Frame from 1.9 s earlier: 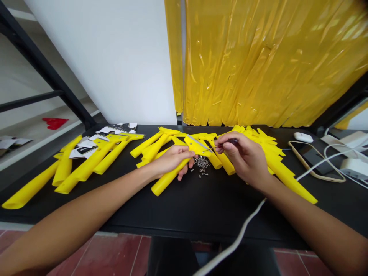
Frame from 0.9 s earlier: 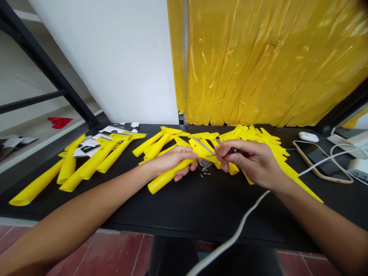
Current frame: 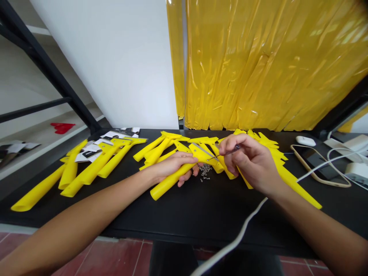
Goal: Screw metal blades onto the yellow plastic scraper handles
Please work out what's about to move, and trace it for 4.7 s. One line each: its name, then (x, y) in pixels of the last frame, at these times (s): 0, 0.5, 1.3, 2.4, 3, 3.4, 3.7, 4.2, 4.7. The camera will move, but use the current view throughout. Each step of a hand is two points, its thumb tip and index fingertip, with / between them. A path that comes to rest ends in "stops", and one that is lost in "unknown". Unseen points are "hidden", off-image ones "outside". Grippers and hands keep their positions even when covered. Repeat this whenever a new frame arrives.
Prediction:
small screwdriver: (226, 153) (225, 153) (222, 150) (222, 153) (224, 147) (220, 152) (219, 154) (222, 156) (218, 159)
yellow plastic scraper handle: (178, 174) (179, 175) (180, 177) (180, 178) (180, 180) (180, 181) (180, 183) (181, 184) (181, 187)
metal scraper blade: (205, 151) (205, 151) (206, 152) (209, 158) (210, 159) (210, 159) (211, 161) (213, 166) (214, 168)
left hand: (200, 159)/(202, 167) (201, 160)/(201, 166) (202, 161)/(201, 168) (204, 164)/(204, 172) (205, 167)/(206, 173) (207, 168)/(204, 174) (208, 171)/(205, 176) (207, 174)/(206, 180) (211, 177)/(207, 183)
right hand: (232, 153)/(228, 152) (227, 157)/(225, 153) (225, 150)/(224, 142) (226, 152)/(223, 135) (230, 146)/(226, 143) (223, 153)/(219, 150) (221, 157)/(221, 147) (226, 159)/(224, 151) (225, 165)/(218, 159)

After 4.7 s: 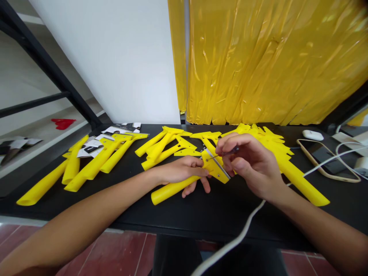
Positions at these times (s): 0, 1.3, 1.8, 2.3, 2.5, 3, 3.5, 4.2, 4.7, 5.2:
small screwdriver: (224, 153) (226, 151) (224, 148) (222, 151) (221, 148) (222, 148) (222, 147) (258, 133) hidden hidden
yellow plastic scraper handle: (184, 182) (185, 181) (184, 180) (185, 180) (184, 180) (184, 181) (184, 180) (183, 180) (174, 154) (171, 156)
left hand: (215, 172)/(210, 178) (213, 169)/(212, 176) (213, 168)/(211, 175) (213, 168)/(210, 175) (212, 169)/(210, 176) (211, 169)/(210, 176) (211, 170)/(209, 176) (211, 167)/(208, 172) (193, 156)/(198, 148) (194, 158)/(207, 150)
right hand: (232, 159)/(224, 153) (228, 155)/(226, 151) (228, 152)/(226, 147) (222, 156)/(221, 148) (232, 151)/(226, 139) (225, 151)/(222, 142) (225, 147)/(228, 137) (239, 144)/(232, 127) (210, 167)/(209, 137) (216, 172)/(211, 142)

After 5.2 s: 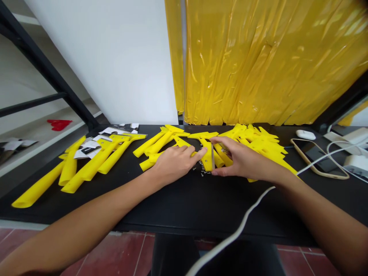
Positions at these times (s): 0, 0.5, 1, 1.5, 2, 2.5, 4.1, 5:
yellow plastic scraper handle: (170, 156) (167, 156) (167, 155) (169, 156) (170, 155) (170, 154) (162, 155) (162, 155)
yellow plastic scraper handle: (101, 158) (101, 158) (101, 158) (101, 158) (101, 158) (101, 158) (101, 158) (96, 150)
metal scraper blade: (213, 156) (231, 140) (227, 148) (229, 147) stops
yellow plastic clamp plate: (207, 155) (202, 154) (202, 153) (207, 154) (215, 149) (273, 123) hidden hidden
left hand: (192, 158)/(205, 150) (190, 157)/(200, 147) (191, 157)/(196, 151) (193, 156)/(200, 152) (192, 156)/(199, 152) (187, 156)/(200, 155) (156, 137)/(159, 133) (116, 140)/(111, 143)
right hand: (213, 172)/(208, 142) (229, 154)/(228, 128) (223, 161)/(219, 141) (212, 169)/(206, 142) (222, 159)/(218, 128) (270, 127)/(280, 114) (267, 121)/(266, 122) (275, 112)/(270, 106)

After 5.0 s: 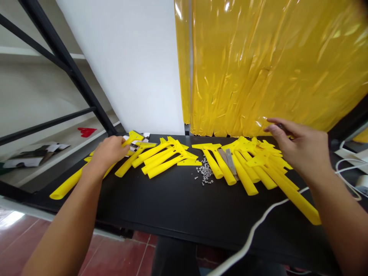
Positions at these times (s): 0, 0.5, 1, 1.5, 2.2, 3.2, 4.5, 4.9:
small screwdriver: (277, 126) (244, 144) (226, 154) (223, 156) (225, 159) (224, 159) (222, 164) (222, 163)
yellow plastic scraper handle: (117, 156) (185, 169) (183, 175) (182, 175) (180, 179) (182, 182) stops
metal scraper blade: (138, 133) (203, 143) (204, 149) (203, 149) (207, 155) (206, 155) (207, 158) (207, 160)
left hand: (131, 147)/(127, 150) (203, 153)/(198, 161) (205, 161)/(198, 168) (206, 164)/(195, 168) (206, 168)/(204, 176) (206, 166)/(203, 174) (207, 169)/(203, 176) (207, 171)/(203, 179)
right hand: (271, 129)/(267, 122) (244, 145)/(239, 141) (229, 156)/(223, 153) (227, 158)/(221, 154) (230, 161)/(228, 157) (232, 158)/(227, 151) (233, 159)/(220, 156) (229, 162)/(219, 157)

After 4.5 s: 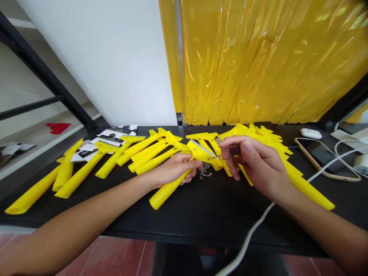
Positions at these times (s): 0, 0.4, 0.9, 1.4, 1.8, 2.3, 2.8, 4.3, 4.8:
small screwdriver: (225, 155) (224, 155) (227, 143) (220, 149) (219, 159) (212, 155) (194, 138) (196, 136) (198, 134)
metal scraper blade: (204, 150) (205, 152) (208, 154) (208, 154) (205, 155) (212, 162) (209, 156) stops
left hand: (204, 162)/(201, 170) (205, 164)/(201, 173) (207, 166)/(202, 175) (206, 168)/(202, 177) (208, 172)/(202, 183) (206, 173)/(201, 184) (203, 166)/(201, 179) (202, 167)/(198, 178) (203, 167)/(198, 178)
right hand: (238, 148)/(223, 146) (234, 152)/(221, 147) (245, 139)/(235, 136) (231, 152)/(221, 148) (226, 170)/(216, 167) (223, 157)/(205, 164) (194, 125)/(185, 129) (198, 120)/(190, 120) (195, 120)/(194, 120)

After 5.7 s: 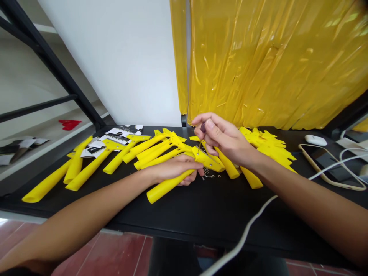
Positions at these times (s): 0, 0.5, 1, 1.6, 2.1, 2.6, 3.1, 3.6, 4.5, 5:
small screwdriver: (201, 136) (204, 137) (203, 135) (216, 142) (227, 161) (243, 152) (219, 155) (227, 157) (278, 134) (283, 130)
yellow plastic scraper handle: (177, 179) (177, 179) (178, 179) (177, 177) (177, 177) (171, 164) (174, 165) (174, 163) (167, 154) (164, 157)
metal scraper blade: (211, 157) (212, 157) (211, 156) (223, 174) (214, 173) (231, 151) hidden hidden (229, 154) (229, 154)
yellow plastic clamp plate: hidden hidden hidden hidden hidden (197, 149) (205, 158) (215, 161) (270, 138) (271, 136)
left hand: (207, 165)/(202, 176) (208, 165)/(201, 176) (208, 165)/(203, 176) (206, 163)/(206, 170) (206, 164)/(205, 169) (194, 156)/(192, 153) (189, 160)/(200, 149) (188, 159)/(199, 150) (182, 151)/(196, 143) (166, 142)/(167, 137)
right hand: (204, 125)/(197, 127) (206, 121)/(199, 125) (203, 123)/(192, 119) (210, 155)/(209, 145) (223, 173)/(218, 164) (238, 152)/(247, 155) (207, 175)/(204, 148) (217, 165)/(212, 157) (267, 136)/(276, 141) (269, 129)/(275, 135)

